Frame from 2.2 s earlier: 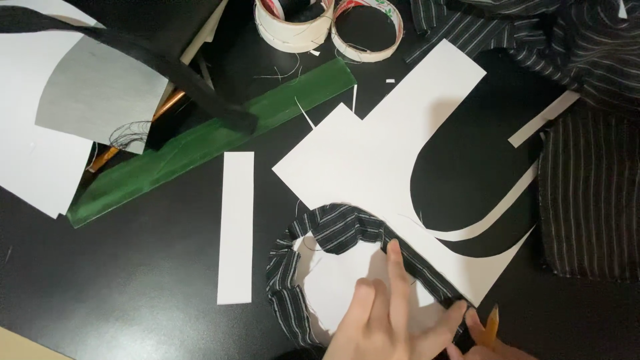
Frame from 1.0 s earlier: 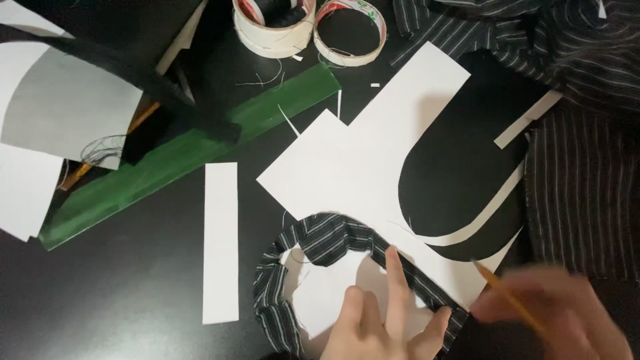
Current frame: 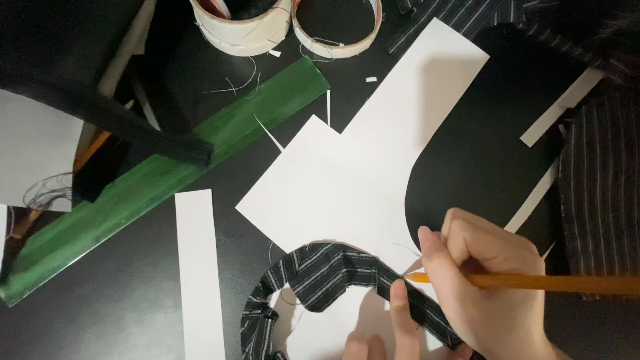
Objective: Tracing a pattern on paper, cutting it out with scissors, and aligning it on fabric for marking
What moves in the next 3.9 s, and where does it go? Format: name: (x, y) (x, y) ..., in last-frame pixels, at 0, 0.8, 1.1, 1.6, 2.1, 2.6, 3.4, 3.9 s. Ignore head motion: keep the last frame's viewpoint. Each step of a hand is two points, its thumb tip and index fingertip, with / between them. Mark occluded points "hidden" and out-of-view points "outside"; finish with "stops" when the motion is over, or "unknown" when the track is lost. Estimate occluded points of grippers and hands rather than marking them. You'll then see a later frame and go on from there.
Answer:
orange pencil: (540, 283) (571, 275) outside outside outside outside outside outside
paper template edged with pinstriped fabric: (335, 315) (352, 342) (361, 355) outside outside outside stops
white paper sheet with U-shaped cutout: (370, 205) (370, 205) (370, 205) (370, 205) (379, 226) (383, 253) (392, 271) (394, 276)
green transparent ruler: (170, 178) (170, 178) (170, 178) (170, 178) (170, 178) (170, 178) (163, 162) (177, 162)
right hand: (424, 229)/(470, 283) (492, 214)/(518, 280) outside/(638, 344) outside outside outside outside outside

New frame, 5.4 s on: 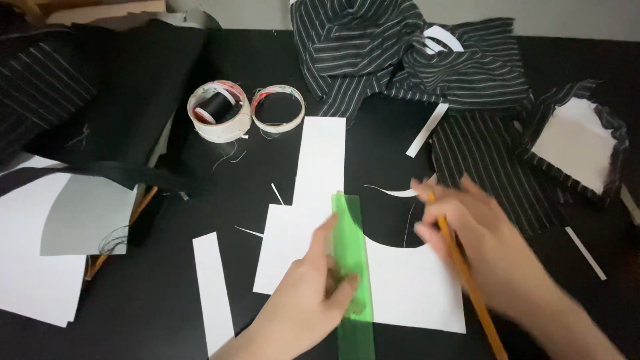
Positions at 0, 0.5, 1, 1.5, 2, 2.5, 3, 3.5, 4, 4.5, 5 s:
orange pencil: (466, 278) (428, 306) (447, 287) (460, 275) (458, 276) (458, 276) (460, 279) (463, 279) (452, 287) (464, 296) (465, 286)
white paper sheet with U-shaped cutout: (330, 245) (329, 232) (328, 227) (321, 225) stops
green transparent ruler: (353, 285) (354, 282) (353, 273) stops
left hand: (355, 281)/(337, 216) (370, 331)/(361, 243) (366, 320)/(360, 239) (367, 314)/(359, 239) (367, 316)/(359, 239) (367, 317)/(359, 238) (366, 317)/(360, 237) (365, 317)/(357, 238) (367, 318)/(359, 237) (368, 318)/(358, 238) (364, 317)/(355, 239)
right hand: (425, 236)/(430, 226) (394, 309)/(404, 289) (409, 269)/(413, 264) (422, 258)/(428, 255) (421, 258)/(424, 255) (419, 257)/(424, 257) (419, 260)/(427, 258) (411, 264)/(418, 271) (398, 270)/(407, 277) (400, 284)/(423, 294) (402, 279)/(418, 298)

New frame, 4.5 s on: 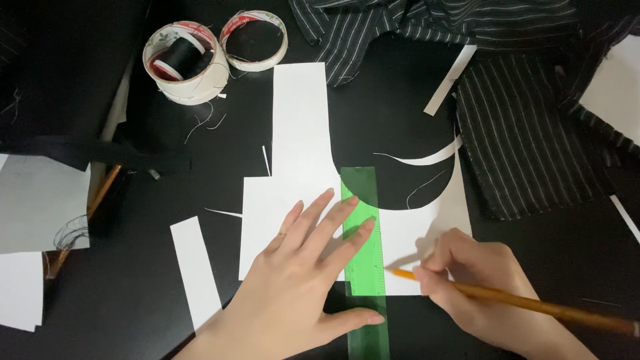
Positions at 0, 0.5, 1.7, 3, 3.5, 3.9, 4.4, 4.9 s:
orange pencil: (508, 298) (518, 292) (544, 236) (505, 305) stops
white paper sheet with U-shaped cutout: (324, 205) (324, 205) (324, 205) (324, 205) (324, 205) (319, 200) (313, 205) (344, 197)
green transparent ruler: (364, 265) (363, 265) (278, 238) (170, 245) (167, 225) stops
scissors with black and amber handles: hidden hidden outside outside outside (622, 210) (468, 222) (618, 222)
left hand: (385, 321)/(372, 226) (381, 321)/(367, 228) (297, 207)/(257, 161) (59, 95)/(70, 95) (365, 230)/(339, 178) (422, 286)/(384, 226) (394, 234)/(375, 224) (373, 224)/(378, 197)
right hand: (420, 273)/(447, 286) (426, 273)/(446, 296) (542, 193)/(510, 172) outside outside unknown

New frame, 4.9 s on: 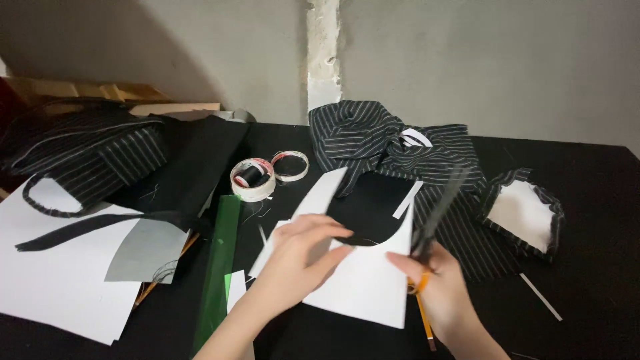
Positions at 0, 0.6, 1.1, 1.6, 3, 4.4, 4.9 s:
white paper sheet with U-shaped cutout: (335, 255) (321, 256) (279, 203) (273, 203) (308, 224) stops
scissors with black and amber handles: (426, 245) (426, 274) (371, 283) (362, 297) (372, 307) (372, 306) (388, 310)
left hand: (345, 250)/(347, 241) (341, 288)/(271, 255) (296, 240)/(280, 198) (278, 233)/(255, 189) (302, 252)/(277, 196) (299, 253)/(276, 200) (298, 250)/(282, 201)
right hand: (389, 258)/(394, 254) (377, 294)/(390, 283) (357, 318)/(363, 309) (364, 329)/(367, 326) (376, 345)/(383, 344) (379, 341)/(391, 344) unknown

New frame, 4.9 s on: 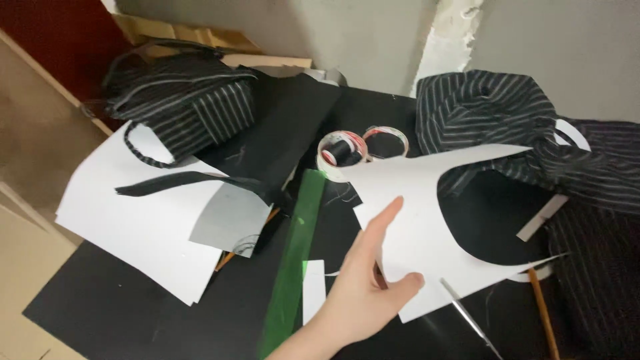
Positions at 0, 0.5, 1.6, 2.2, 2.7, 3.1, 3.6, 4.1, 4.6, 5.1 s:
white paper sheet with U-shaped cutout: (415, 228) (416, 225) (427, 238) (424, 236) (424, 235) (423, 234) (423, 234) (423, 235) (418, 237) (414, 238)
scissors with black and amber handles: (490, 352) (495, 350) (492, 354) (492, 354) (492, 353) (493, 352) (493, 352) (494, 353) (490, 352) (482, 340)
left hand: (418, 274)/(400, 201) (417, 277)/(413, 212) (422, 282)/(413, 210) (420, 281)/(412, 208) (419, 279)/(410, 208) (419, 278)/(412, 209) (419, 278)/(410, 207) (419, 280)/(410, 207) (419, 259)/(415, 219) (423, 265)/(413, 240)

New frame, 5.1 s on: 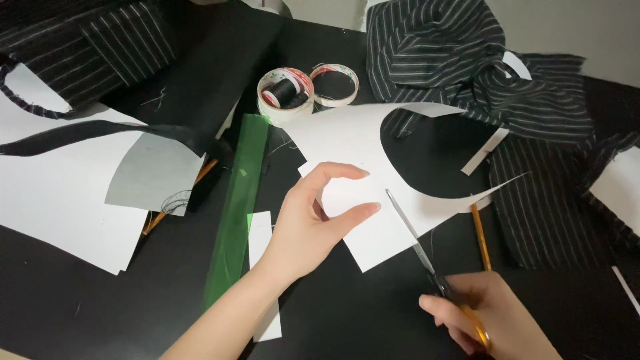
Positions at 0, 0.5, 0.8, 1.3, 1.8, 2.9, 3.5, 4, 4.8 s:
white paper sheet with U-shaped cutout: (365, 177) (373, 191) (382, 192) (385, 195) stops
left hand: (374, 204)/(364, 179) (383, 221)/(373, 170) (390, 233)/(370, 162) (391, 235)/(373, 162) (390, 234)/(371, 161) (390, 236)/(372, 163) (390, 237)/(375, 163) (395, 241)/(380, 167) (394, 240)/(379, 168)
right hand: (417, 298)/(457, 331) (418, 301)/(443, 334) (420, 306)/(445, 338) (420, 306)/(454, 342) (417, 303)/(455, 341) stops

